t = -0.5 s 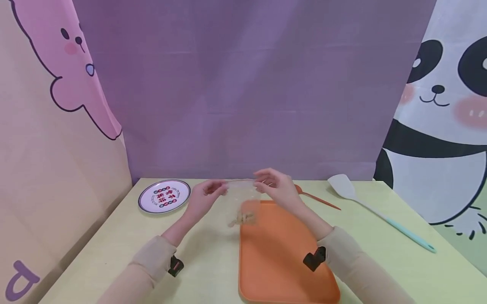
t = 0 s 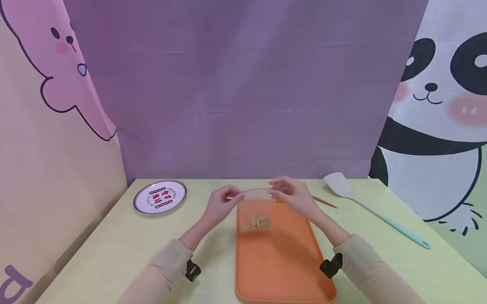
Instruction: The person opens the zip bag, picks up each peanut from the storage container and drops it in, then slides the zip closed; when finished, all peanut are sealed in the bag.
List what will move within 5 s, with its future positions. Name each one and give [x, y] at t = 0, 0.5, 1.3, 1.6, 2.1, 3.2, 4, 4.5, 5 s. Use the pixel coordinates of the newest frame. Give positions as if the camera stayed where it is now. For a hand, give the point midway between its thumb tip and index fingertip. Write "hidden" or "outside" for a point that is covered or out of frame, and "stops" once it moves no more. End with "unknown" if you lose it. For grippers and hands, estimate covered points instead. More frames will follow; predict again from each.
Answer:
clear zip bag of peanuts: [256, 212] [258, 218] [259, 219] [260, 218] [258, 217] [208, 231] [216, 235] stops
left hand: [253, 194] [259, 198] [258, 200] [257, 199] [254, 199] [207, 204] [214, 209] [208, 196] [193, 194]
right hand: [278, 188] [268, 194] [266, 200] [271, 199] [282, 199] [232, 202] [244, 206] unknown

